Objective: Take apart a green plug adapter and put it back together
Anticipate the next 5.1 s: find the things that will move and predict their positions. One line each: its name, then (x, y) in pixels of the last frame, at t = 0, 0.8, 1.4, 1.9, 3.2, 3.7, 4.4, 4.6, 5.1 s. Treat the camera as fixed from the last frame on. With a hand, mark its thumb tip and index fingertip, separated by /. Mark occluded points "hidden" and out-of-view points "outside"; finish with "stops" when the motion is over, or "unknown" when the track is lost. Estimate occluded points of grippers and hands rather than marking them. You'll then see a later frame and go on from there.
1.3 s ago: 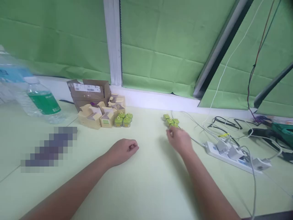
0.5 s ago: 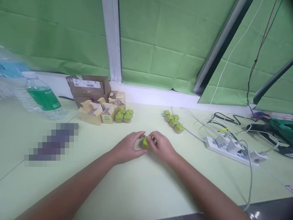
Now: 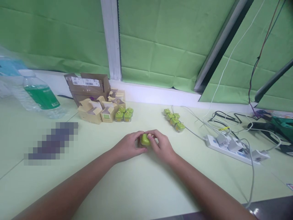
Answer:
green adapter housing: (145, 140) (150, 133) (149, 135) (148, 138) (148, 135) (148, 134) (147, 136) (146, 136) (146, 133)
clear plastic cover: (141, 141) (135, 136) (130, 131) stops
white inner insert: hidden (147, 134) (146, 140) (146, 144) (146, 139) (146, 139) (145, 142) (146, 142) (144, 138)
left hand: (147, 149)/(148, 138) (149, 138)/(146, 132) (146, 134)/(145, 135) (147, 139)/(148, 137) (149, 136)/(148, 129) (147, 134)/(148, 127) (146, 139)/(150, 130) (146, 139)/(149, 130) (144, 135)/(146, 127)
right hand: (150, 137)/(146, 136) (153, 130)/(153, 128) (149, 138)/(145, 133) (150, 142)/(145, 135) (147, 137)/(146, 132) (148, 135)/(146, 131) (146, 137)/(144, 134) (146, 137)/(144, 134) (145, 136)/(144, 130)

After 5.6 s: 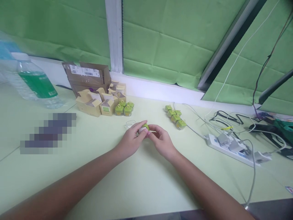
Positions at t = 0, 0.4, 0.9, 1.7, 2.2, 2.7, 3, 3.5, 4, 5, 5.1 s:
green adapter housing: (146, 128) (145, 131) (145, 130) (149, 129) (151, 128) (150, 129) (156, 126) (156, 129) (148, 132) (146, 134) (146, 134)
white inner insert: (142, 130) (141, 133) (140, 132) (143, 132) (144, 131) (143, 131) (139, 129) (137, 133) (137, 134) (135, 137) (135, 137)
small yellow loop clip: (152, 131) (149, 132) (150, 131) (152, 131) (156, 128) (156, 128) (162, 124) (161, 127) hidden hidden hidden
left hand: (147, 129)/(147, 121) (144, 135)/(149, 126) (143, 134)/(149, 124) (147, 142)/(153, 122) (148, 136)/(149, 124) (148, 132)/(146, 130) (142, 131)/(139, 127) (138, 135)/(139, 133) (147, 141)/(150, 127) stops
right hand: (146, 131)/(145, 128) (146, 137)/(142, 127) (146, 136)/(143, 127) (146, 134)/(149, 128) (151, 131)/(151, 124) (152, 132)/(151, 124) (158, 126)/(158, 121) (156, 128)/(157, 124) (149, 132)/(149, 128) (149, 135)/(147, 133) (149, 135)/(147, 133)

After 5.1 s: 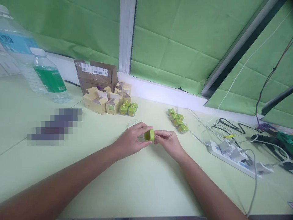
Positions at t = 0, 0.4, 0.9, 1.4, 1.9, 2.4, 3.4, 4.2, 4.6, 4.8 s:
green adapter housing: (149, 135) (150, 136) (154, 128) (149, 133) (153, 135) (157, 136) (150, 137) stops
small yellow loop clip: hidden hidden (148, 125) (145, 129) (143, 133) (141, 137) (137, 139) stops
left hand: (151, 141)/(155, 130) (151, 142)/(155, 130) (149, 131)/(150, 130) (151, 134)/(148, 137) (151, 138)/(149, 140) (142, 134)/(139, 138) (123, 124)/(117, 129) (123, 123)/(118, 127) (121, 114)/(117, 119) (136, 133)/(129, 138)
right hand: (153, 137)/(151, 134) (155, 137)/(150, 134) (158, 129)/(158, 129) (153, 133)/(152, 133) (151, 137)/(150, 130) (157, 133)/(154, 131) (164, 133)/(159, 132) (163, 133)/(160, 133) (163, 131)/(161, 133) (156, 137)/(156, 129)

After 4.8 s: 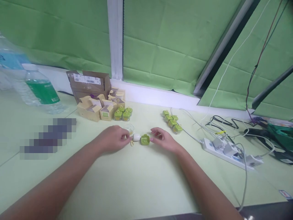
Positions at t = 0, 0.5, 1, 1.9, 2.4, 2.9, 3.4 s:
small yellow loop clip: (132, 144) (136, 142) (140, 140) (141, 137) (142, 135) hidden hidden
left hand: (130, 137)/(123, 143) (131, 144)/(127, 145) (141, 142)/(142, 143) (139, 140)/(141, 144) (139, 140)/(141, 143) (138, 141)/(140, 146) (140, 138)/(141, 144)
right hand: (151, 139)/(151, 132) (147, 146)/(147, 139) (146, 147)/(145, 138) (144, 145)/(143, 138) (144, 145)/(143, 139) (144, 145)/(141, 140) (144, 142)/(143, 136)

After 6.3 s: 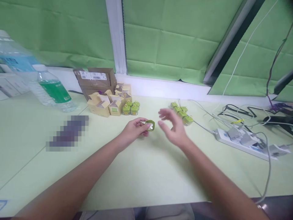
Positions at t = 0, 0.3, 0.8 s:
left hand: (151, 124)/(148, 122) (152, 127)/(150, 125) (153, 127)/(151, 127)
right hand: (156, 125)/(156, 114) (152, 128)/(151, 124) (151, 130)/(151, 124)

